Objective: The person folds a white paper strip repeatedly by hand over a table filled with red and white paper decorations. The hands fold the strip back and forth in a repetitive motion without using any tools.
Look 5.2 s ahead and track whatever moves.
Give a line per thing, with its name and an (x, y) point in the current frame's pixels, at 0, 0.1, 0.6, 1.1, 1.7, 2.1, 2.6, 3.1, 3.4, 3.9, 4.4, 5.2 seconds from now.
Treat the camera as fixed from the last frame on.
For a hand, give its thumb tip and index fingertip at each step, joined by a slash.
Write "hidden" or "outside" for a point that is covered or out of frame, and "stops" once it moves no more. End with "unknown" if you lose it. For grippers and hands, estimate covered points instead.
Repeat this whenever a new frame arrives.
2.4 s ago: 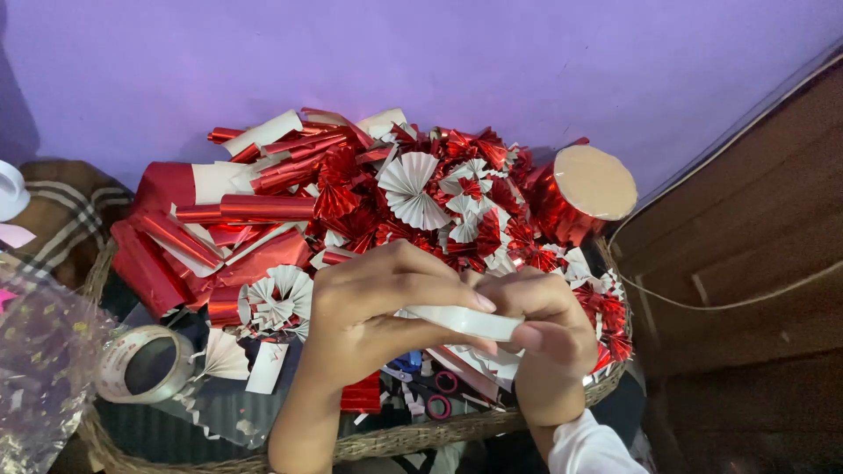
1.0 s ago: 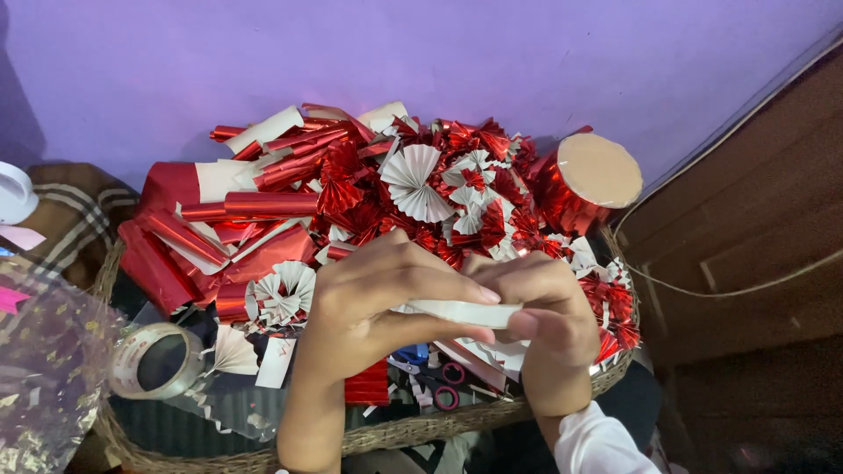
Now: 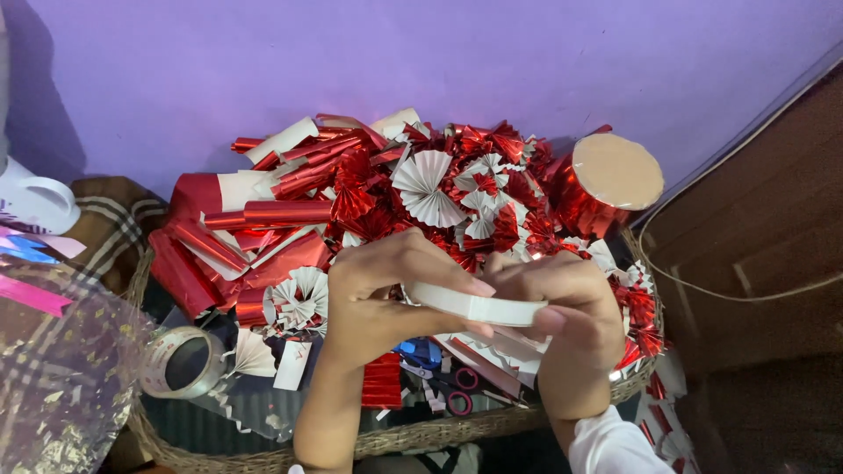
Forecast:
white double-sided tape roll: (476, 305) (472, 311) (477, 300) (471, 301) (485, 309) (481, 307) (471, 299) (463, 288) (457, 290) (461, 283) (462, 283) (466, 294)
left hand: (487, 329)/(475, 289) (480, 321)/(481, 294) (485, 324)/(471, 282) (472, 306)/(482, 279) (482, 311)/(500, 288) (479, 302)/(498, 287) (482, 317)/(477, 282) (475, 311)/(468, 272) (471, 295)/(481, 275) (465, 305)/(458, 271) (472, 311)/(458, 269) (483, 311)/(476, 280)
right hand: (539, 314)/(527, 341) (529, 326)/(525, 347) (534, 308)/(530, 330) (513, 304)/(518, 320) (544, 318)/(536, 322) (506, 310)/(508, 335) (518, 303)/(523, 323) (521, 295)/(512, 320) (487, 298)/(485, 318) (499, 293)/(510, 315) (509, 292)/(519, 313) (514, 305)/(519, 327)

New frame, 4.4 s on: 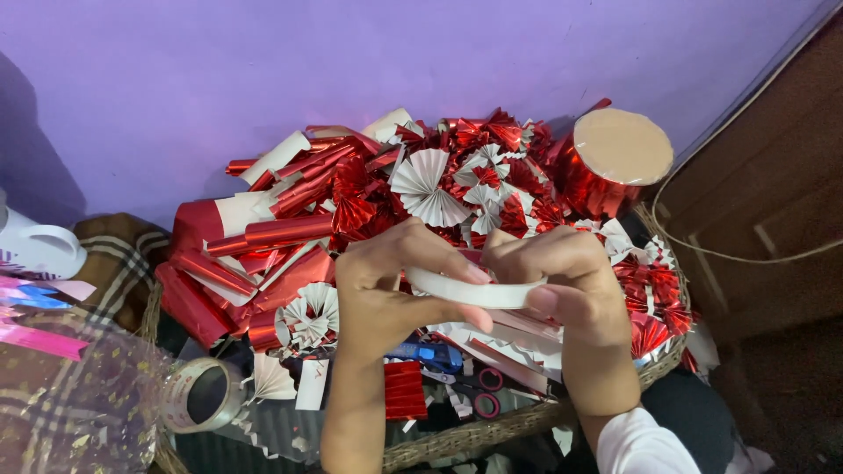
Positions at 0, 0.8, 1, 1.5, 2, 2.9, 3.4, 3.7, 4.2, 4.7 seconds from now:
white double-sided tape roll: (476, 291) (480, 303) (484, 296) (481, 312) (493, 299) (496, 316) (499, 312) (491, 344) (508, 342) (534, 353)
left hand: (489, 321)/(469, 278) (501, 320)/(490, 286) (516, 316)/(496, 281) (510, 310)/(501, 300) (485, 327)/(471, 283) (502, 313)/(514, 293) (483, 330)/(468, 294) (505, 356)/(495, 322) (509, 366)/(479, 316) (510, 379)/(481, 349)
right hand: (526, 297)/(539, 315) (534, 311)/(541, 331) (534, 318)/(521, 333) (533, 319)/(514, 341) (557, 307)/(542, 332) (531, 304)/(531, 307) (546, 326)/(569, 286) (519, 345)/(540, 325) (561, 337)/(574, 324) (702, 345)/(577, 327)

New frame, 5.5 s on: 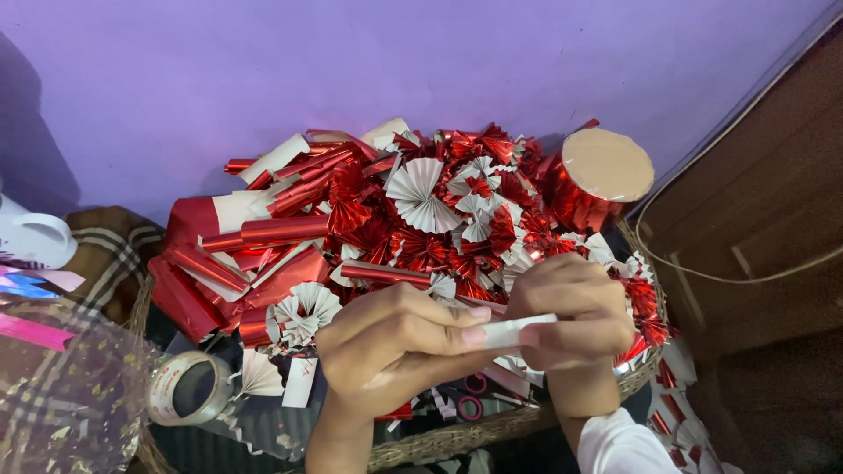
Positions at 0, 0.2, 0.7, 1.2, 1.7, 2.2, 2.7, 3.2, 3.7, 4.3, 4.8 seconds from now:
white double-sided tape roll: (506, 334) (524, 315) (512, 320) (520, 327) (521, 316) (496, 330) (492, 339) (488, 345) (506, 358) (483, 342) (473, 320)
left hand: (495, 351)/(477, 333) (512, 339)/(490, 316) (498, 335)/(482, 321) (503, 340)/(488, 327) (511, 331)/(492, 310) (470, 341)/(468, 312) (497, 359)/(481, 316) (508, 370)/(489, 326) (545, 395)/(514, 346) (525, 364)/(510, 332) (523, 345)/(509, 305)
right hand: (511, 325)/(528, 333) (672, 311)/(550, 323) (546, 307)/(555, 314) (528, 305)/(580, 320) (540, 313)/(590, 315) (532, 302)/(597, 316) (560, 334)/(606, 337) (514, 335)/(579, 333) (538, 328)/(625, 355) (535, 342)/(564, 337) (524, 293)/(574, 317)

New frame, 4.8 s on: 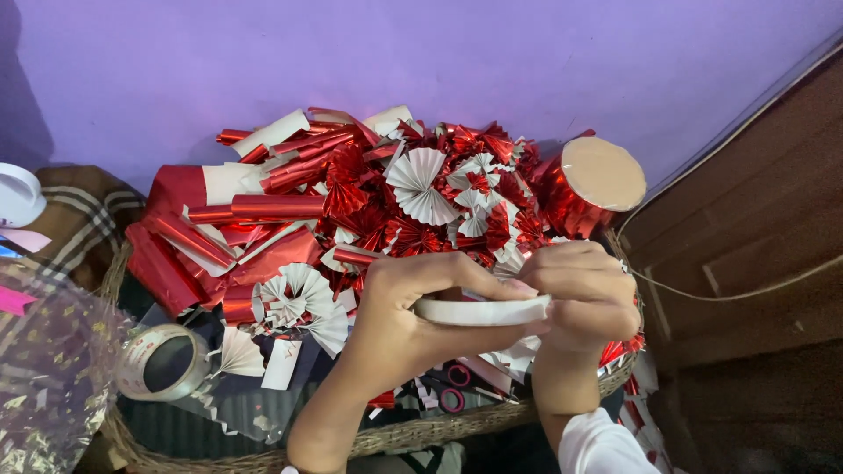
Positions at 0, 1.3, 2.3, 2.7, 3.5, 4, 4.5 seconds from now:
white double-sided tape roll: (482, 311) (504, 317) (495, 334) (485, 325) (479, 303) (494, 299) (489, 295)
left hand: (534, 338)/(523, 298) (538, 346)/(524, 304) (516, 363)/(518, 318) (476, 319)/(500, 301) (495, 326)/(493, 288) (491, 323)/(481, 282) (484, 298)/(499, 274)
right hand: (536, 288)/(580, 315) (552, 317)/(565, 320) (532, 342)/(587, 308) (510, 337)/(505, 339) (526, 327)/(522, 333) (563, 323)/(539, 334) (564, 303)/(540, 331)

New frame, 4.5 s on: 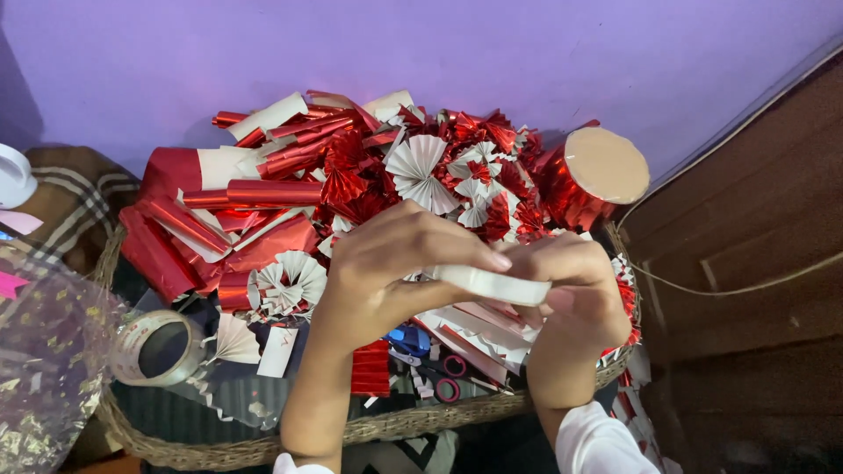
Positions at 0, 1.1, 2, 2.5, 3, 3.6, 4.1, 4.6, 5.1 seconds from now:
white double-sided tape roll: (487, 283) (483, 287) (468, 311) (472, 299) (490, 308) (492, 306) (475, 295) stops
left hand: (482, 287)/(498, 263) (493, 287)/(503, 268) (488, 341)/(486, 290) (489, 324)/(482, 279) (506, 319)/(519, 291) (485, 308)/(509, 284) (486, 315)/(485, 276) (477, 294)/(489, 270) (494, 327)/(497, 278)
right hand: (563, 293)/(538, 321) (546, 304)/(521, 326) (547, 320)/(545, 339) (547, 321)/(546, 346) (545, 317)/(531, 337) (529, 321)/(522, 343) (528, 308)/(524, 335) (514, 295)/(510, 313) (541, 312)/(525, 331)

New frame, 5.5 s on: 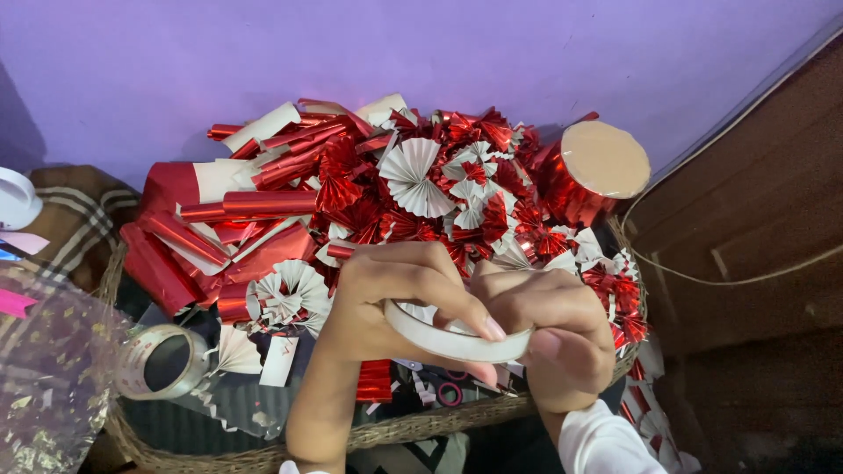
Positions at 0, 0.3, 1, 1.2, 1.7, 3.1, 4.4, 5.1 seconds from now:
white double-sided tape roll: (457, 337) (452, 335) (480, 329) (482, 325) (504, 334) (465, 332) (462, 302) (463, 301)
left hand: (496, 381)/(490, 328) (486, 383)/(480, 324) (498, 372)/(491, 308) (486, 351)/(482, 303) (474, 353)/(457, 295) (464, 338)/(467, 315) (481, 340)/(468, 286) (490, 331)/(467, 293)
right hand: (535, 342)/(509, 359) (528, 349)/(519, 365) (563, 337)/(551, 362) (551, 347)/(535, 354) (593, 354)/(561, 353) (537, 335)/(525, 357) (527, 319)/(519, 332) (530, 308)/(518, 332)

